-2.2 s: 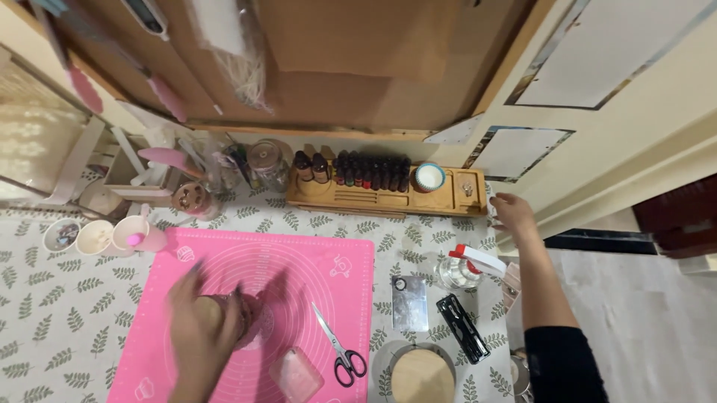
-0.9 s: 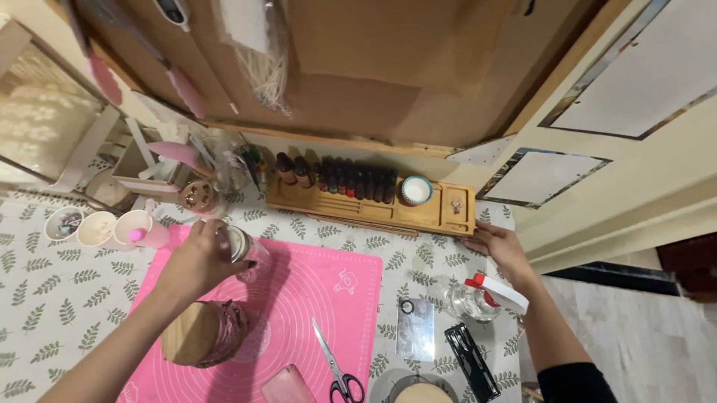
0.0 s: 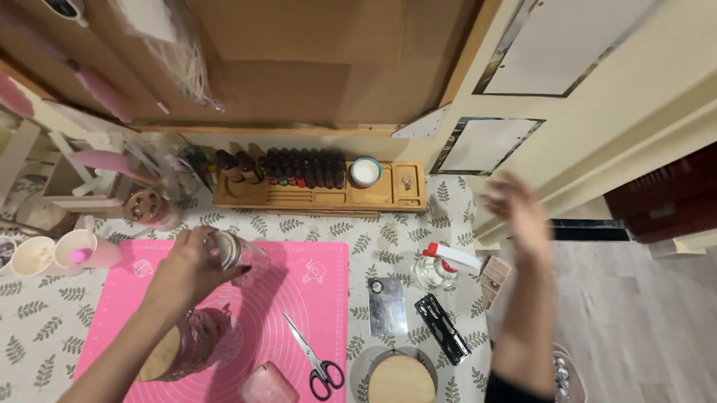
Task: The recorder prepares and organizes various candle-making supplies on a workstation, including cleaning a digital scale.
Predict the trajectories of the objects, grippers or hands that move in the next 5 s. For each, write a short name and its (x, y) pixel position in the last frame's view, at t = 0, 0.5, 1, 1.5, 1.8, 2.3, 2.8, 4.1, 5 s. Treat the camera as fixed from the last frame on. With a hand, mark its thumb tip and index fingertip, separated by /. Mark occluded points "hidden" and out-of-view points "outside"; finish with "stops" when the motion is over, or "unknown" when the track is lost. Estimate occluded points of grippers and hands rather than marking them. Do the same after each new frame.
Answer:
glass jar with darker wooden lid: (185, 345) (185, 345) (185, 345) (185, 345) (185, 345) (185, 345) (172, 368) (453, 183) (458, 179)
glass jar with metal lid: (237, 257) (220, 294) (222, 307) (267, 249) (267, 254) (267, 254) (267, 254) (267, 254) (288, 287)
clear spray bottle with red and white trigger: (441, 266) (441, 266) (441, 266) (443, 268) (440, 264) (320, 209) (311, 219) stops
left hand: (241, 274)/(210, 234) (231, 311)/(190, 272) (230, 328)/(199, 285) (262, 285)/(260, 233) (242, 295)/(217, 228) outside/(81, 335) (195, 392)/(154, 322) (458, 268)/(441, 219) (233, 374)/(202, 352)
right hand: (506, 192)/(497, 179) (360, 227)/(381, 216) (325, 236)/(336, 216) (443, 295)/(459, 265) (440, 267)/(442, 253) (315, 208)/(318, 198) (314, 283)/(333, 249) (470, 210)/(484, 204) (284, 319)/(266, 278)

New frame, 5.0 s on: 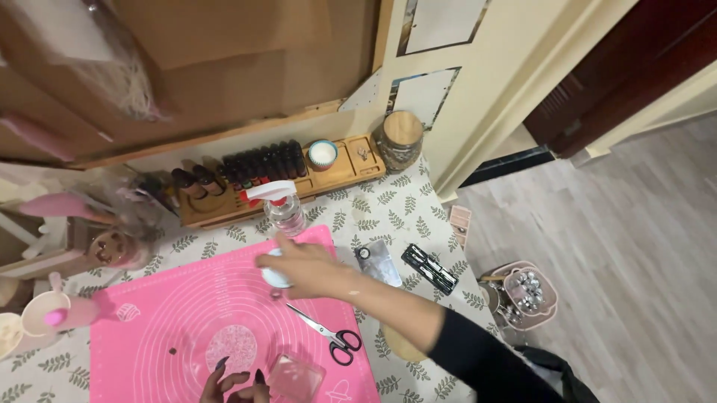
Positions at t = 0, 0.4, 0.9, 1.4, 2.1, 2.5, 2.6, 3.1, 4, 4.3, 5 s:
glass jar with metal lid: (280, 272) (390, 201) (369, 186) stops
clear spray bottle with red and white trigger: (282, 208) (282, 208) (282, 208) (282, 208) (282, 208) (282, 208) (282, 208) (282, 208) (284, 208) (296, 225) (416, 103)
wide jar with pale wooden lid: (401, 341) (401, 341) (401, 341) (407, 327) (438, 276) (421, 181) (418, 179) (410, 184) stops
left hand: (253, 370)/(216, 360) (313, 326)/(287, 298) (369, 287)/(349, 260) (364, 317)/(366, 315) (411, 281)/(411, 275) (392, 224)/(356, 210) (386, 215)/(349, 191) (385, 198)/(364, 176) (271, 368)/(241, 352) (267, 367)/(236, 347) (284, 334)/(252, 315)
right hand: (287, 294)/(259, 264) (382, 218)/(383, 178) (368, 197)/(369, 155) (424, 309)/(428, 292) (455, 275)/(457, 252) (432, 178)/(441, 183) (430, 176)/(437, 183) (425, 179)/(428, 179) (278, 213)/(286, 188) (294, 229)/(297, 211) (422, 89)/(430, 78)

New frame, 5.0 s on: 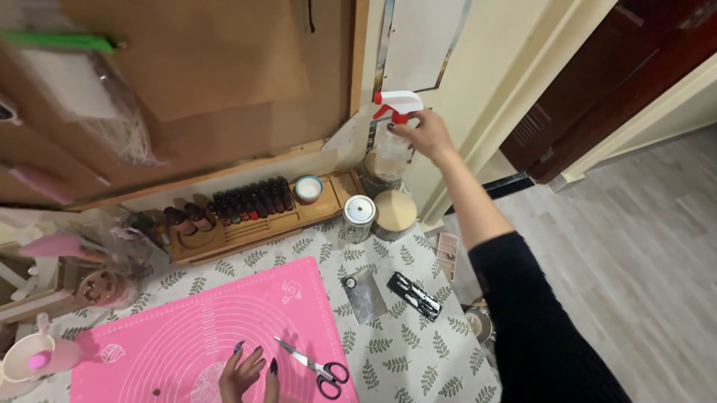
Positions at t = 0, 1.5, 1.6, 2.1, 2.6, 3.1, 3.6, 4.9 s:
left hand: (270, 365)/(238, 346) outside outside outside outside (571, 350)/(567, 351) (571, 340)/(574, 338) (561, 370)/(544, 330)
right hand: (394, 128)/(402, 118) outside outside outside outside (687, 402)/(667, 398) (700, 393)/(671, 387) outside

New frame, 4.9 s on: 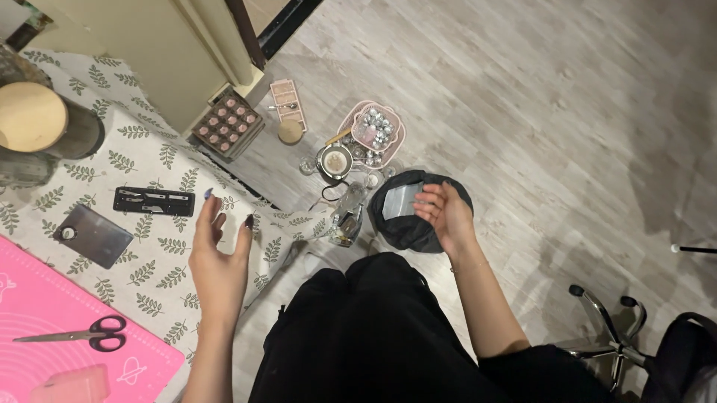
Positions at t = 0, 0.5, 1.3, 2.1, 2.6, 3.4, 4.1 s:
open box of small supplies: (345, 227) (345, 227) (350, 227) (389, 246) (364, 260) outside outside
left hand: (247, 226)/(211, 196) (248, 208)/(266, 212) (347, 205)/(342, 201) (361, 250)/(347, 236) (328, 300)/(318, 284) outside outside
right hand: (445, 183)/(425, 189) (425, 192)/(413, 196) (364, 222)/(365, 222) (413, 228)/(406, 225) (389, 232)/(384, 224) outside outside

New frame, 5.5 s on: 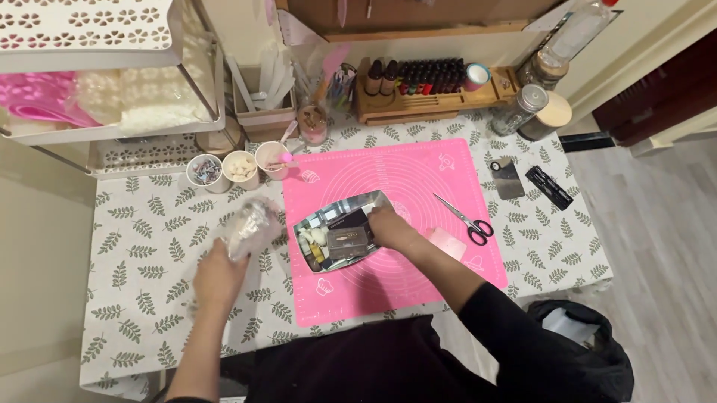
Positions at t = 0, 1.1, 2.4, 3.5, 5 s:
clear plastic bag of wicks: (250, 229) (250, 257) stops
silver pocket digital scale: hidden (353, 231) (279, 245) (398, 241) (559, 327)
left hand: (248, 254)/(225, 242) (331, 204)/(374, 218) (274, 243)/(279, 230) (384, 227)/(405, 220) (560, 305)/(573, 324)
right hand: (376, 235)/(373, 226) (369, 195)/(353, 185) (364, 239)/(375, 198) (423, 303)/(453, 272) (544, 367)/(537, 366)

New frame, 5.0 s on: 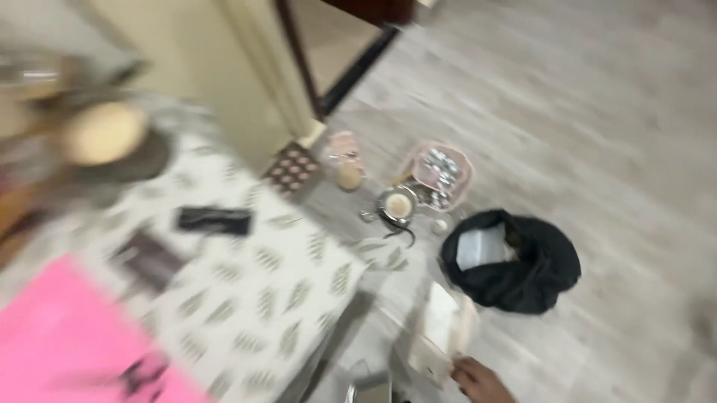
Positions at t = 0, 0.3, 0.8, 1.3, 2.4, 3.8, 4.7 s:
silver pocket digital scale: (370, 391) outside outside outside outside outside outside
pink tissue pack: (440, 334) outside outside outside stops
white tissue: hidden hidden hidden (110, 291) outside outside hidden
left hand: (354, 353)/(396, 354) outside outside outside outside unknown
right hand: (455, 370)/(452, 367) outside outside/(146, 392) (93, 306)/(141, 275) outside outside unknown

